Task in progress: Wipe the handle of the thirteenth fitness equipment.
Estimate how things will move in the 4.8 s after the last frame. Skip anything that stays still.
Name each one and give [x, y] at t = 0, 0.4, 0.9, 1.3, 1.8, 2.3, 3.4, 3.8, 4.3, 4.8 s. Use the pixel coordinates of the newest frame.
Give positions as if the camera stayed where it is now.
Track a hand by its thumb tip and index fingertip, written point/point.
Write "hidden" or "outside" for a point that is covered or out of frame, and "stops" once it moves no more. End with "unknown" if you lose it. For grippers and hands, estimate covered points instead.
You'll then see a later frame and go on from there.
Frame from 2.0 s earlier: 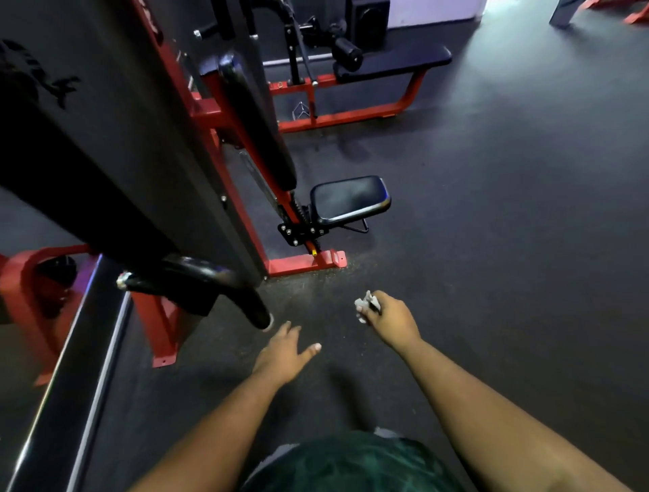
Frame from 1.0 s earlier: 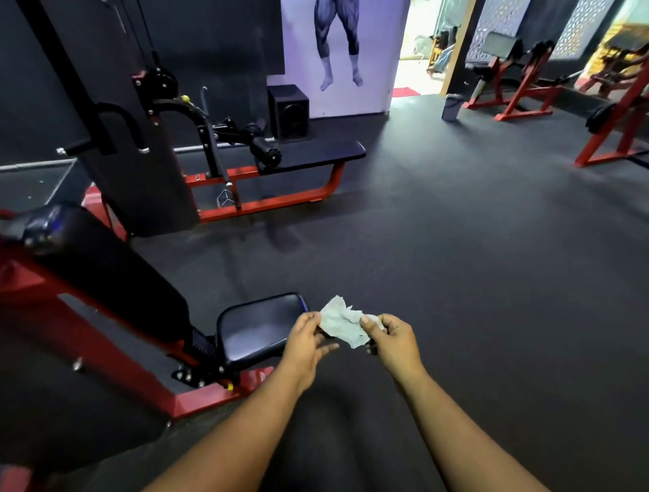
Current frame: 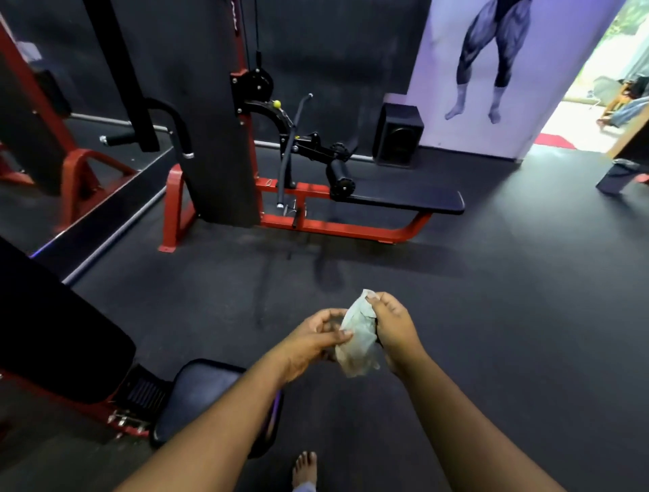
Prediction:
white cleaning wipe: [358, 335] [329, 257] [294, 224] [247, 210] [207, 179] [188, 105] [149, 94] [149, 98] [163, 99] [164, 96]
left hand: [353, 334]/[351, 322] [321, 253]/[327, 256] [288, 219]/[269, 215] [248, 216]/[235, 209] [192, 180]/[192, 181] [161, 141]/[150, 141] [150, 141]/[137, 139] stops
right hand: [367, 297]/[361, 307] [332, 253]/[329, 262] [301, 214]/[299, 207] [257, 211]/[250, 205] [204, 171]/[201, 171] [191, 104]/[185, 100] [145, 88]/[155, 105] [150, 98]/[150, 97] [172, 112]/[163, 98] [157, 112]/[147, 94]

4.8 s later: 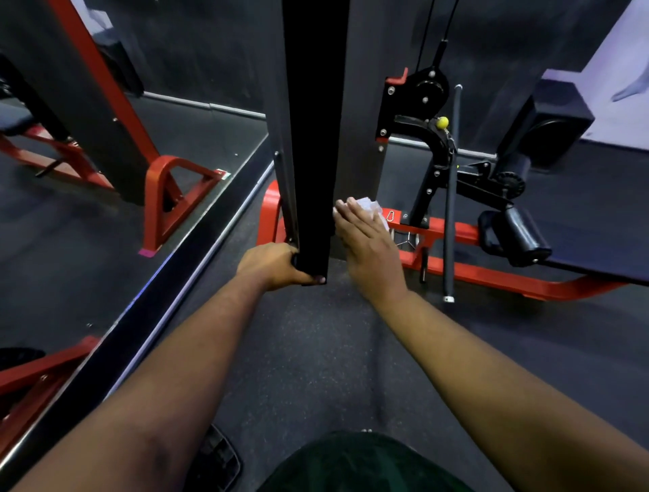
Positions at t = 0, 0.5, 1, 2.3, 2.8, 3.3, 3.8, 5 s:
white cleaning wipe: [370, 209] [389, 229] [348, 221] [343, 224] [370, 276] [388, 236] [367, 276] [385, 242]
left hand: [326, 281]/[300, 270] [328, 289]/[300, 281] [330, 294]/[302, 286] [293, 297]/[288, 289] [302, 302]/[295, 292] [302, 297]/[294, 288] [302, 303]/[295, 293] [301, 295]/[293, 287]
right hand: [351, 238]/[337, 208] [409, 231]/[405, 209] [362, 226]/[350, 220] [352, 216]/[341, 234] [384, 270]/[365, 280] [395, 234]/[371, 244] [387, 261]/[369, 274] [387, 258]/[386, 247]

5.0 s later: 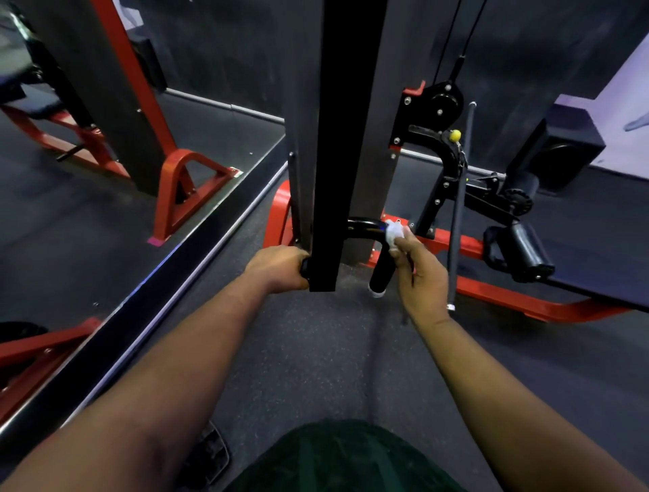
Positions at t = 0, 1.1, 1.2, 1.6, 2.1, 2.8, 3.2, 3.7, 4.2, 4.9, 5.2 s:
white cleaning wipe: [394, 234] [379, 260] [378, 248] [368, 305] [394, 254] [396, 278] [375, 258] [385, 244] [395, 229] [404, 239] [400, 246]
left hand: [309, 282]/[302, 273] [309, 282]/[301, 274] [309, 281]/[301, 274] [308, 284]/[302, 276] [310, 284]/[301, 275] [309, 283]/[304, 275] [310, 284]/[303, 275] [311, 283]/[304, 275] [309, 279]/[302, 270] [308, 273]/[303, 265] [306, 268]/[302, 258]
right hand: [395, 250]/[395, 239] [392, 281]/[382, 266] [385, 261]/[378, 259] [372, 315]/[363, 307] [397, 255]/[395, 252] [396, 266]/[383, 270] [416, 226]/[373, 260] [409, 249]/[372, 265] [395, 236]/[391, 223] [403, 243]/[390, 236] [366, 237]/[363, 204]

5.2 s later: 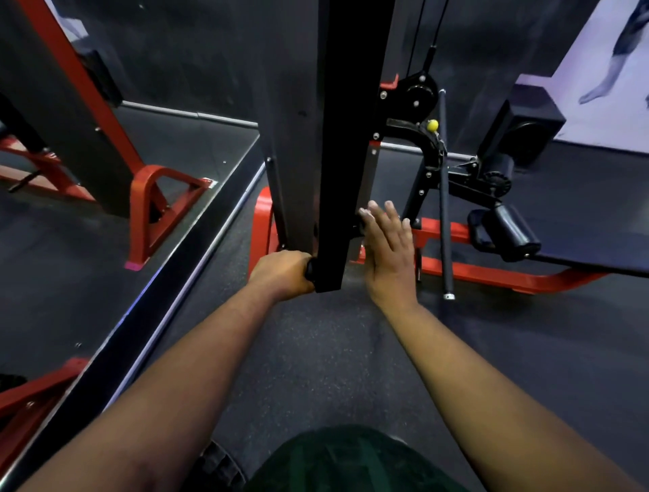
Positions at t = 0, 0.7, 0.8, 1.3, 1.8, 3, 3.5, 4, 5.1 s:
white cleaning wipe: [406, 249] [399, 264] [402, 257] [398, 273] [395, 287] hidden [279, 274] [268, 284] [304, 267]
left hand: [312, 284]/[306, 274] [313, 277]/[304, 271] [314, 275]/[303, 270] [302, 282]/[293, 272] [297, 292]/[276, 269] [374, 236]/[349, 240] [384, 217]/[351, 246] [350, 231]/[361, 249] [352, 218]/[342, 237]
right hand: [372, 245]/[367, 212] [402, 239]/[386, 238] [400, 233]/[382, 231] [382, 214]/[375, 258] [384, 297]/[387, 304] [288, 276]/[286, 282] [282, 272]/[281, 281] [272, 278]/[266, 291] [303, 270]/[305, 279]

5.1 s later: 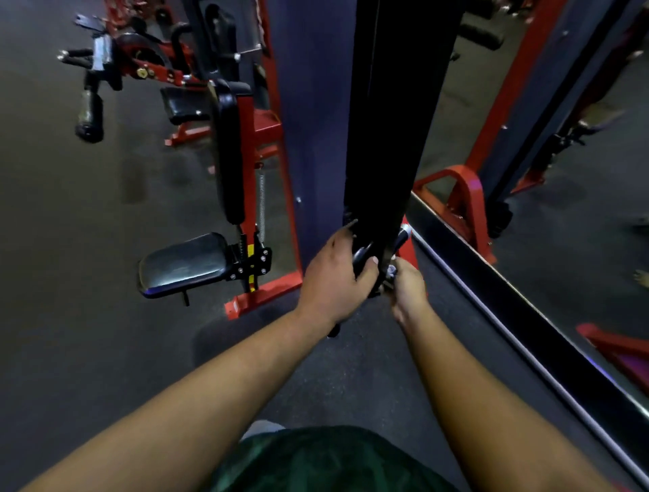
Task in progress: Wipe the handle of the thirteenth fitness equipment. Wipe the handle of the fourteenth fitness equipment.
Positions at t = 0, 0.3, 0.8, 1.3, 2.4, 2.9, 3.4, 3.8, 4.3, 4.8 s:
white cleaning wipe: [390, 272] [400, 278] [328, 438] outside outside outside outside outside outside outside
left hand: [373, 258]/[358, 226] [367, 271]/[354, 221] [289, 384]/[304, 307] outside outside outside outside outside outside outside
right hand: [386, 263]/[378, 264] [404, 284]/[391, 285] [337, 432]/[333, 431] outside outside outside outside outside outside outside

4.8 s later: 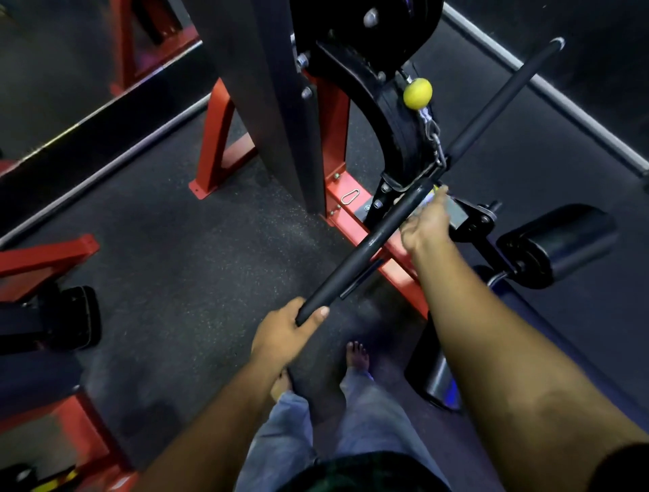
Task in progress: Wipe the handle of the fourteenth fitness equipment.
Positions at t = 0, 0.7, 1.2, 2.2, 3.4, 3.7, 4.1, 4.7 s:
white cleaning wipe: [426, 201] [372, 226] [371, 239] [360, 234] hidden hidden [276, 303] [330, 281]
long black lat pulldown bar: [431, 180] [419, 186] [418, 187] [410, 203] [387, 219] [372, 230] [337, 256] [333, 271]
left hand: [326, 309]/[307, 319] [304, 320]/[289, 331] [305, 322]/[291, 331] [294, 325]/[289, 341] [268, 345]/[255, 351] [241, 374]/[228, 376] [227, 385]/[215, 389] [218, 394]/[206, 400]
right hand: [437, 190]/[418, 192] [349, 252]/[365, 224] [340, 280]/[342, 252] [339, 270]/[357, 232] [353, 228]/[348, 236] [347, 251]/[328, 258] [313, 291]/[280, 299] [326, 282]/[317, 274]

